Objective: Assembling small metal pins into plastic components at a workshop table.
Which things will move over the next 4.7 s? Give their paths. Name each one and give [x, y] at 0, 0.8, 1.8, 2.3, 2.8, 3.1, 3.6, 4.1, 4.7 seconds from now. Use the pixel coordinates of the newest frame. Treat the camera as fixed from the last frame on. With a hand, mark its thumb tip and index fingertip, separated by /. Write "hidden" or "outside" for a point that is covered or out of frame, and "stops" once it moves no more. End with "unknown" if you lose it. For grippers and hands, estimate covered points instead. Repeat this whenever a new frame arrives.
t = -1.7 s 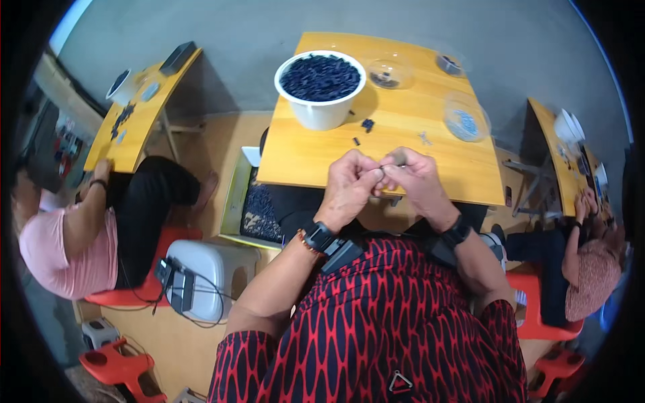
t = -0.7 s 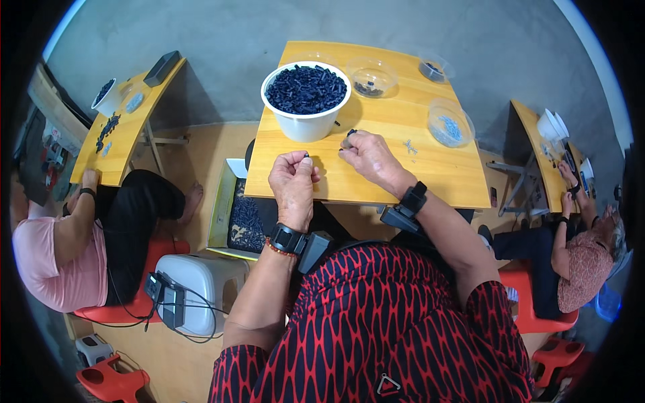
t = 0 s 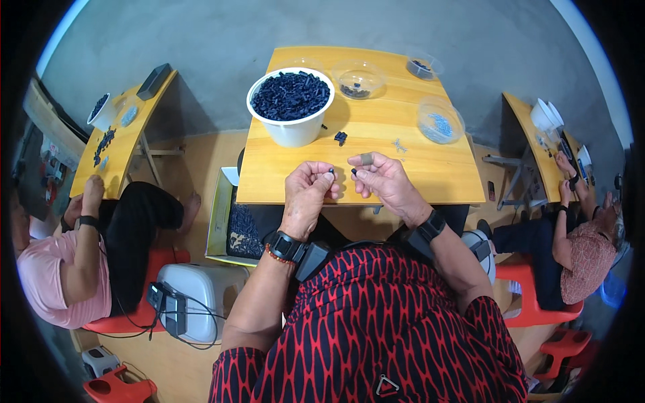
black plastic sleeve: [332, 171] [321, 168] [328, 171] [346, 180] [349, 183] [349, 181] [351, 185] [350, 183] [343, 183]
black plastic sleeve: [354, 171] hidden [370, 139] stops
black plastic sleeve: hidden hidden hidden [360, 175] [356, 178] [355, 178] [354, 182] [352, 180] [345, 181]
left hand: [331, 173]/[329, 169] [322, 170]/[320, 166] [329, 173]/[327, 169] [344, 182]/[343, 177] [347, 183]/[346, 178] [346, 182]/[345, 179] [349, 186]/[348, 184] [347, 186]/[345, 184] [336, 180]/[339, 182]
right hand: [359, 171]/[352, 170] [360, 143]/[356, 135] [370, 162]/[366, 160] [361, 177]/[359, 169] [360, 179]/[358, 172] [361, 176]/[360, 171] [360, 182]/[360, 180] [358, 184]/[357, 180] [345, 198]/[355, 184]

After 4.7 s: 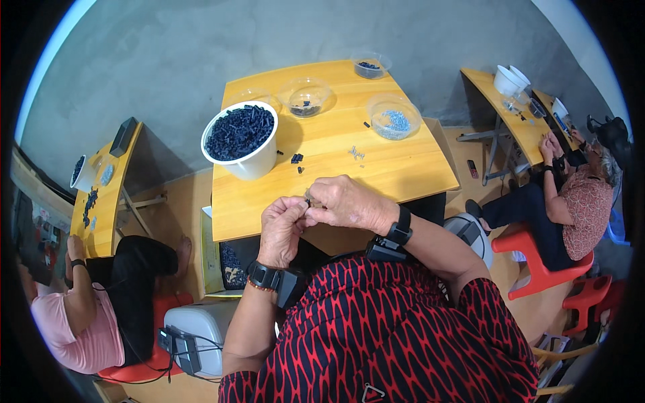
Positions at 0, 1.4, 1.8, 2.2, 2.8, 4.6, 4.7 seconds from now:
black plastic sleeve: [366, 124] hidden hidden [325, 158] [325, 201] stops
left hand: [300, 202]/[303, 202] [189, 228]/[194, 235] [197, 236]/[200, 239] [260, 188]/[259, 181] [327, 208]/[321, 196] [319, 205]/[321, 203] [319, 205]/[322, 203]
right hand: [310, 217]/[318, 201] [362, 124]/[362, 124] [362, 129]/[364, 129] [331, 165]/[328, 155] [328, 206]/[324, 205] [328, 197]/[325, 196] [328, 198]/[325, 196]

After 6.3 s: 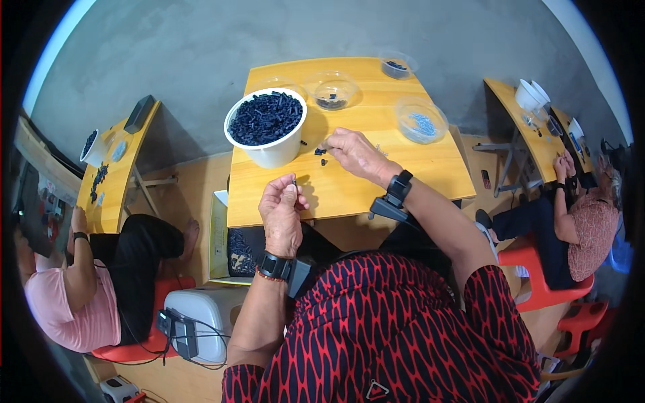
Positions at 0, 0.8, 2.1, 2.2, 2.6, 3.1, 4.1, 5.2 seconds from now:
black plastic sleeve: [293, 180] [293, 181] [341, 198] [341, 198] [340, 199] [342, 203] hidden hidden
black plastic sleeve: hidden [332, 153] [343, 194] [343, 194] [341, 196] [344, 200] hidden hidden
left hand: [293, 184]/[295, 177] [292, 183]/[293, 176] [341, 199]/[341, 195] [342, 199]/[342, 196] [341, 199]/[340, 197] [344, 203]/[342, 201] [337, 203]/[343, 207] [208, 203]/[201, 206]
right hand: [333, 149]/[324, 147] [342, 164]/[339, 160] [349, 187]/[346, 184] [348, 188]/[345, 185] [348, 190]/[346, 189] [348, 199]/[344, 198] [343, 214]/[348, 205] [331, 167]/[330, 162]

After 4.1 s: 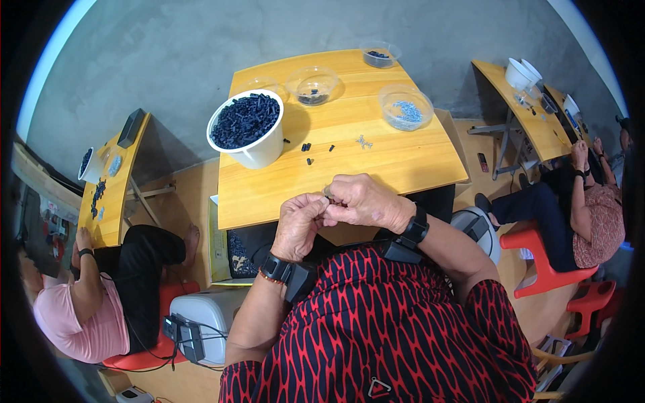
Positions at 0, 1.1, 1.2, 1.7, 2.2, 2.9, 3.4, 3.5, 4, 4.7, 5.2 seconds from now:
black plastic sleeve: [309, 161] [313, 162] [316, 161] hidden hidden hidden [324, 184] [320, 187] [319, 190] [322, 189] [326, 188]
small metal pin: hidden hidden hidden hidden hidden hidden [341, 174] [330, 178] [323, 186] [328, 183] hidden
left hand: [323, 198]/[329, 202] [202, 208]/[195, 212] [203, 202]/[196, 204] [316, 193]/[313, 187] [296, 183]/[296, 182] [309, 190]/[308, 187] [324, 187]/[323, 185] [323, 189]/[321, 188] [321, 191]/[318, 190] [329, 189]/[324, 190] [330, 189]/[326, 189]
right hand: [330, 209]/[334, 199] [316, 163]/[315, 158] [320, 163]/[317, 161] [323, 187]/[317, 191] [374, 143]/[373, 141] [361, 170]/[358, 166] [344, 174]/[342, 170] [335, 178]/[333, 173] [331, 185]/[328, 177] [331, 183]/[332, 180] [335, 186]/[334, 184]

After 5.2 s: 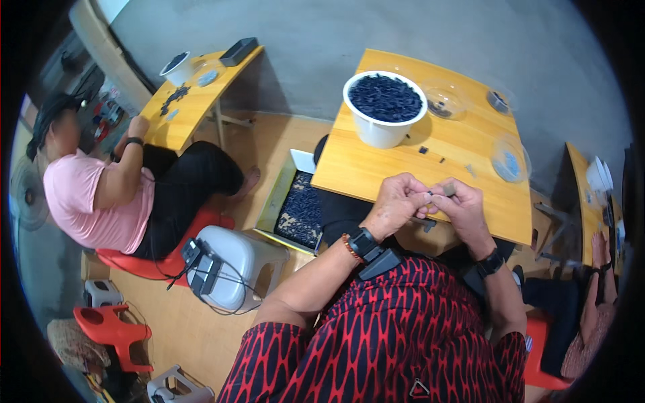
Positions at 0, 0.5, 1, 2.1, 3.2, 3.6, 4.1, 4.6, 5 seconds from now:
black plastic sleeve: [429, 193] [408, 183] [407, 183] [415, 191] [416, 191] [415, 191] [422, 193] stops
black plastic sleeve: [441, 159] [441, 159] [433, 162] [420, 188] [419, 188] [419, 188] [425, 191] stops
left hand: [427, 196]/[423, 194] [408, 186]/[407, 184] [407, 186]/[405, 183] [416, 192]/[414, 191] [416, 192]/[415, 192] [416, 192]/[413, 193] [423, 196]/[421, 194] [419, 196]/[419, 195] [418, 192]/[420, 198]
right hand: [433, 195]/[432, 193] [447, 160]/[446, 158] [433, 166]/[432, 165] [425, 184]/[425, 184] [424, 182]/[425, 186] [424, 185]/[425, 190] [430, 192]/[425, 192] [426, 197]/[421, 191] [420, 207]/[422, 193]

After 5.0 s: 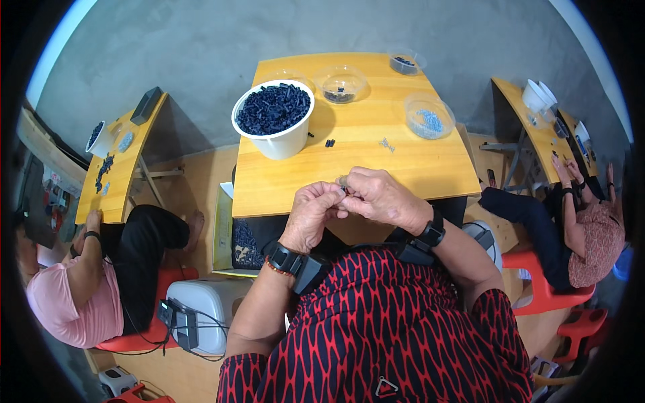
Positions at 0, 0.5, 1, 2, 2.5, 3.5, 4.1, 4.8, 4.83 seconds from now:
black plastic sleeve: [328, 143] [328, 143] [328, 143] [328, 143] [328, 143] [331, 148] [339, 154] stops
left hand: [339, 188]/[343, 193] [331, 187]/[335, 194] [227, 181]/[229, 183] [256, 187]/[252, 181] [325, 163]/[326, 151] [323, 163]/[323, 159] [336, 166]/[335, 166] stops
right hand: [345, 202]/[343, 187] [337, 202]/[337, 189] [353, 189]/[351, 175] [406, 166]/[404, 163] [375, 188]/[373, 184] [375, 187]/[367, 180] [355, 157]/[352, 156] [345, 158]/[342, 157] [345, 158]/[342, 157]

